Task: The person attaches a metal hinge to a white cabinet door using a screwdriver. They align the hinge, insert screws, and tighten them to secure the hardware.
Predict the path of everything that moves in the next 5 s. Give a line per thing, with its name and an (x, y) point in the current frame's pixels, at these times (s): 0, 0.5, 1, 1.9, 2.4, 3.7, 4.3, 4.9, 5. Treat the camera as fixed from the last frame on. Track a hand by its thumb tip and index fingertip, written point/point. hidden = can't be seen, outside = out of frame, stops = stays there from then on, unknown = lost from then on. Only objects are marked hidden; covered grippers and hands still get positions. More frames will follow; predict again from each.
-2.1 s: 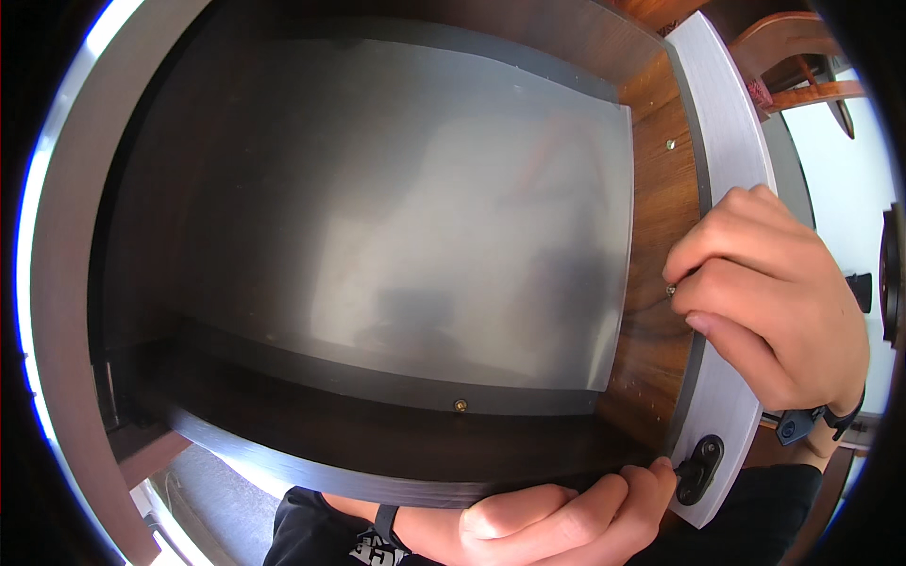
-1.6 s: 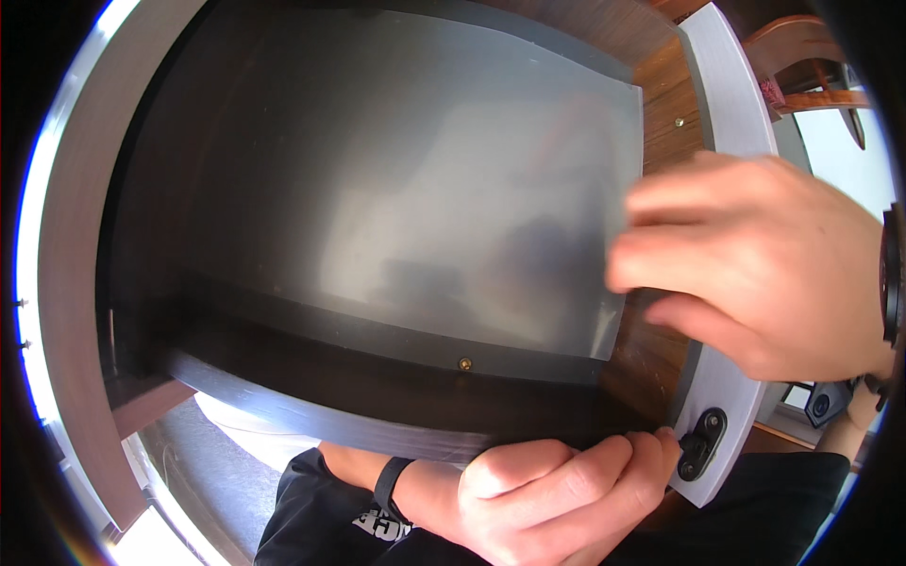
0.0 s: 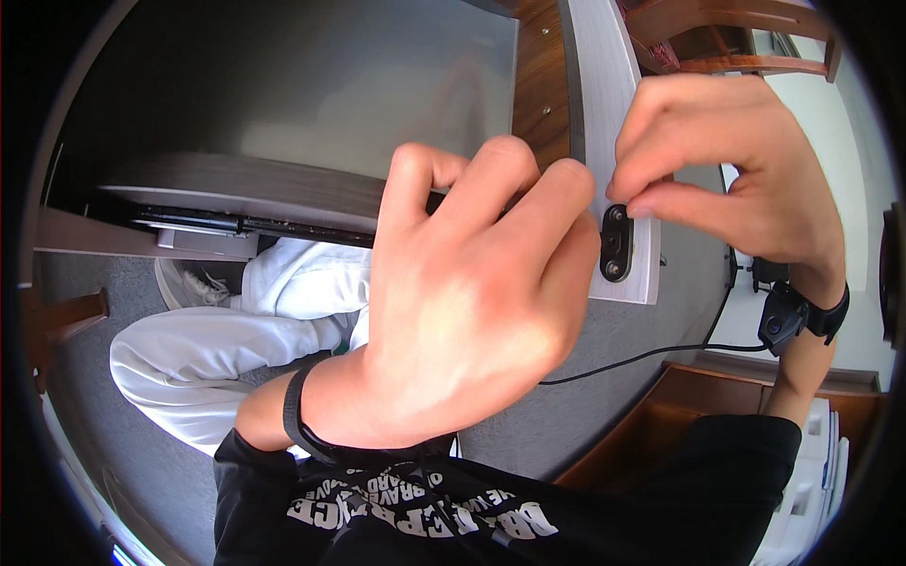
left hand: (538, 257)/(566, 220) (536, 246)/(562, 220) (541, 239)/(561, 217) (545, 234)/(564, 214) (550, 225)/(562, 214) (551, 208)/(567, 200) (539, 220)/(542, 216) (549, 209)/(561, 200) (550, 209)/(563, 200)
right hand: (635, 212)/(627, 195) (624, 237)/(623, 223) (626, 226)/(622, 216) (635, 203)/(636, 195) (622, 204)/(634, 185) (614, 206)/(610, 194) (612, 198)/(619, 184) (618, 203)/(629, 193) (621, 197)/(631, 189)

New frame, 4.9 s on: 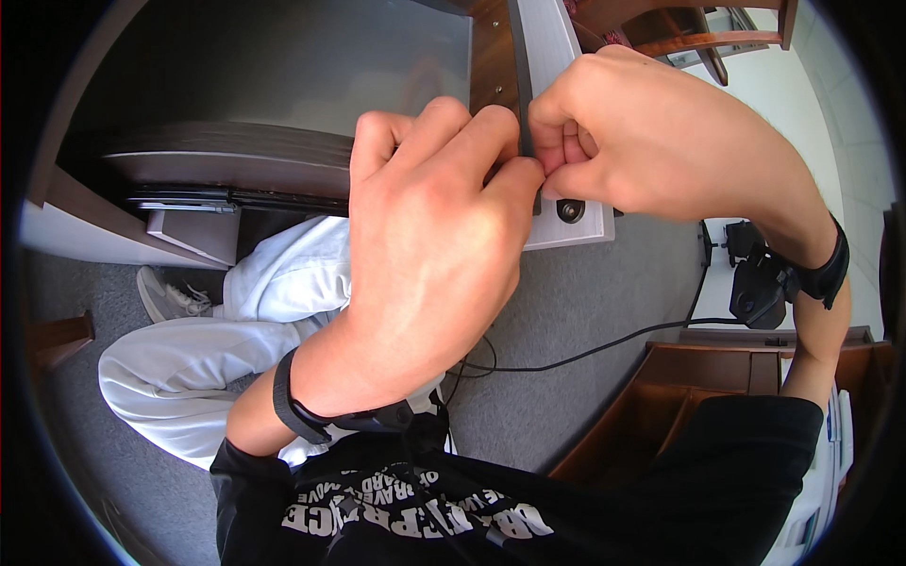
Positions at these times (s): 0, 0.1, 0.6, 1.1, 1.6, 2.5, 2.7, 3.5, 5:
left hand: (505, 191)/(516, 180) (507, 190)/(517, 179) (510, 188)/(520, 177) (508, 188)/(518, 177) (502, 180)/(506, 169) (491, 178)/(493, 176) (494, 180)/(495, 182) (496, 183)/(491, 180) (488, 220)/(501, 191)
right hand: (571, 177)/(581, 168) (574, 172)/(583, 164) (576, 162)/(580, 164) (576, 185)/(585, 178) (584, 178)/(587, 169) (586, 169)/(586, 162) (580, 164)/(579, 157) (568, 179)/(560, 161) (544, 116)/(525, 105)

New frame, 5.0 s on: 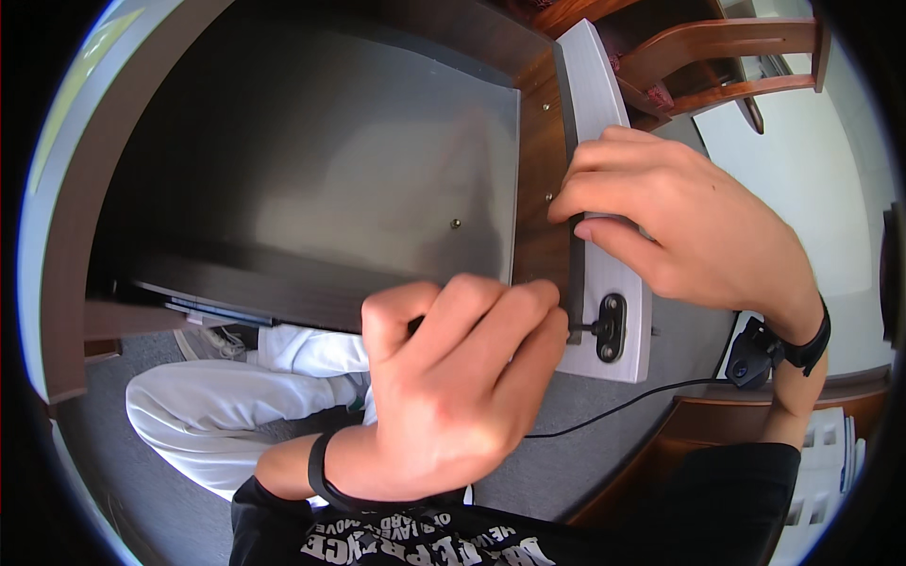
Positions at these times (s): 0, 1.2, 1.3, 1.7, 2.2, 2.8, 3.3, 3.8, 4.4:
small brass screw: (454, 224) hidden hidden hidden (596, 322) hidden hidden hidden hidden
left hand: (528, 344)/(544, 323) (527, 345)/(552, 325) (528, 344)/(553, 324) (532, 335)/(548, 318) (537, 328)/(546, 318) (539, 322)/(548, 320) (545, 317)/(549, 317) (548, 316)/(552, 313) (541, 312)/(545, 312)
right hand: (593, 233)/(575, 219) (494, 235)/(489, 221) (489, 237)/(485, 220) (581, 279)/(576, 262) (603, 327)/(600, 321) (636, 311)/(639, 295) (617, 310)/(623, 289) (634, 331)/(657, 319) (619, 355)/(625, 343)

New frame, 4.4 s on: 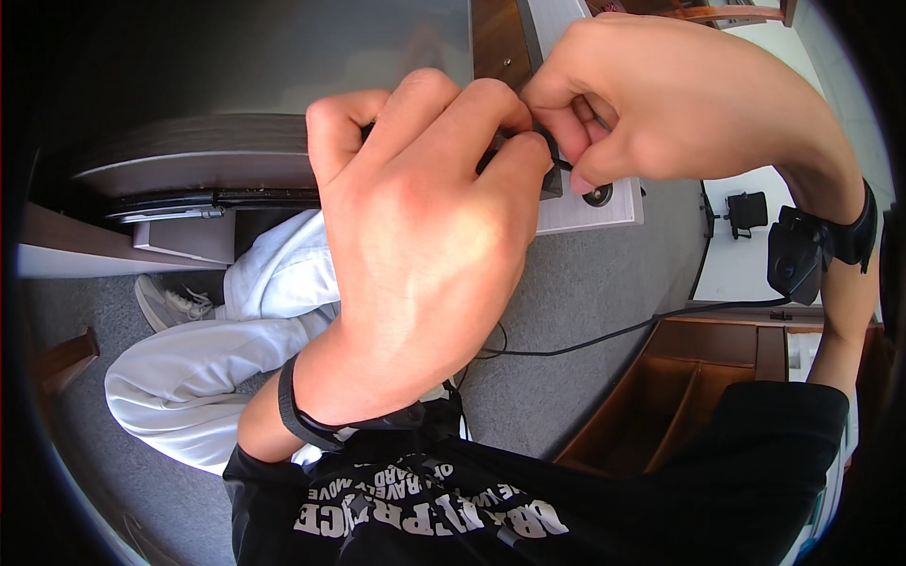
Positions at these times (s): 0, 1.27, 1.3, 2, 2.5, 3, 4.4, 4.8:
right hand: (612, 178)/(614, 176) (593, 167)/(591, 155) (592, 167)/(590, 156) (603, 159)/(605, 160) (602, 158)/(606, 155) (593, 145)/(601, 146) (634, 159)/(600, 145) (611, 154)/(603, 146)

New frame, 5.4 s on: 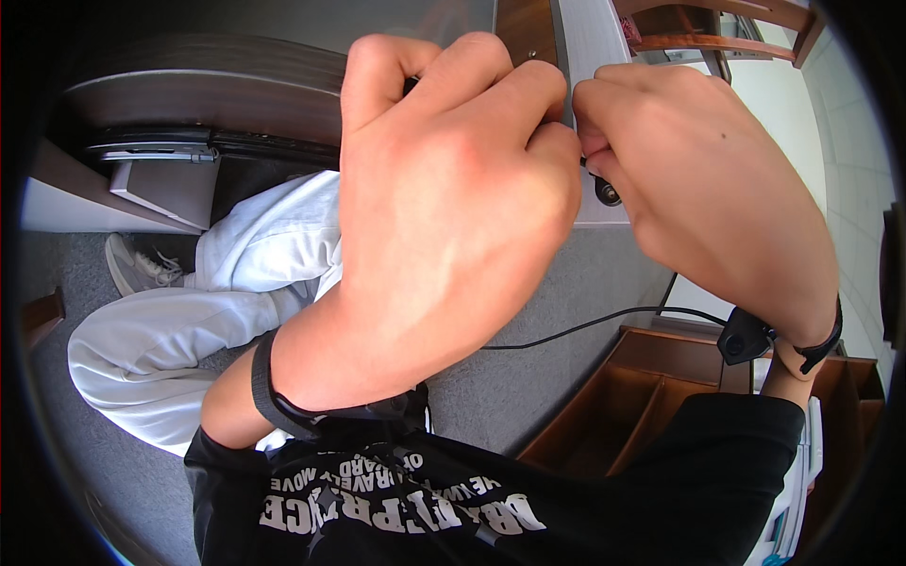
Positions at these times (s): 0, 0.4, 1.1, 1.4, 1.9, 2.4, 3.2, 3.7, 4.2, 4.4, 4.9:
left hand: (529, 155)/(536, 145) (527, 152)/(536, 145) (529, 153)/(541, 140) (525, 151)/(538, 141) (543, 150)/(555, 146) (539, 154)/(547, 151) (530, 152)/(535, 148) (558, 149)/(561, 146) (529, 149)/(535, 148) stops
right hand: (610, 162)/(605, 152) (617, 155)/(623, 141) (595, 150)/(603, 141) (606, 166)/(610, 160) (623, 165)/(629, 170) (603, 151)/(611, 150) (621, 158)/(620, 148) (617, 158)/(624, 147) (616, 160)/(628, 145) (611, 153)/(619, 145) (609, 158)/(607, 150)

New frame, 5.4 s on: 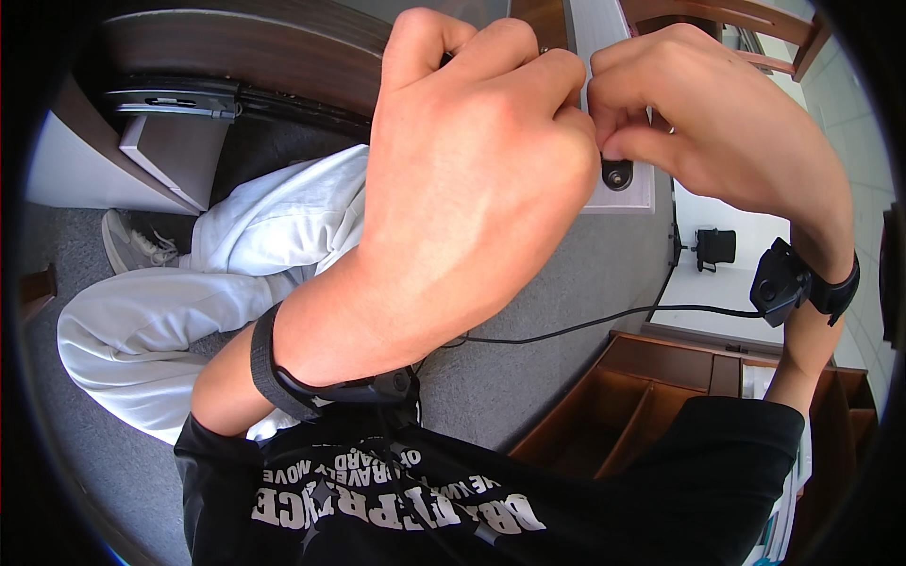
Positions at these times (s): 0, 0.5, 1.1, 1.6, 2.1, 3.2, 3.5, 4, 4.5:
left hand: (572, 131)/(570, 136) (561, 137)/(567, 140) (577, 133)/(580, 133) (576, 129)/(582, 128) (580, 134)/(581, 130) (557, 137)/(563, 135) (560, 135)/(561, 130) (548, 128)/(555, 129) (553, 128)/(558, 126)
right hand: (623, 154)/(629, 139) (618, 152)/(620, 139) (612, 145)/(628, 133) (610, 150)/(625, 131) (611, 152)/(628, 130) (631, 165)/(629, 146) (639, 149)/(638, 156) (595, 118)/(595, 99) (636, 148)/(634, 153)

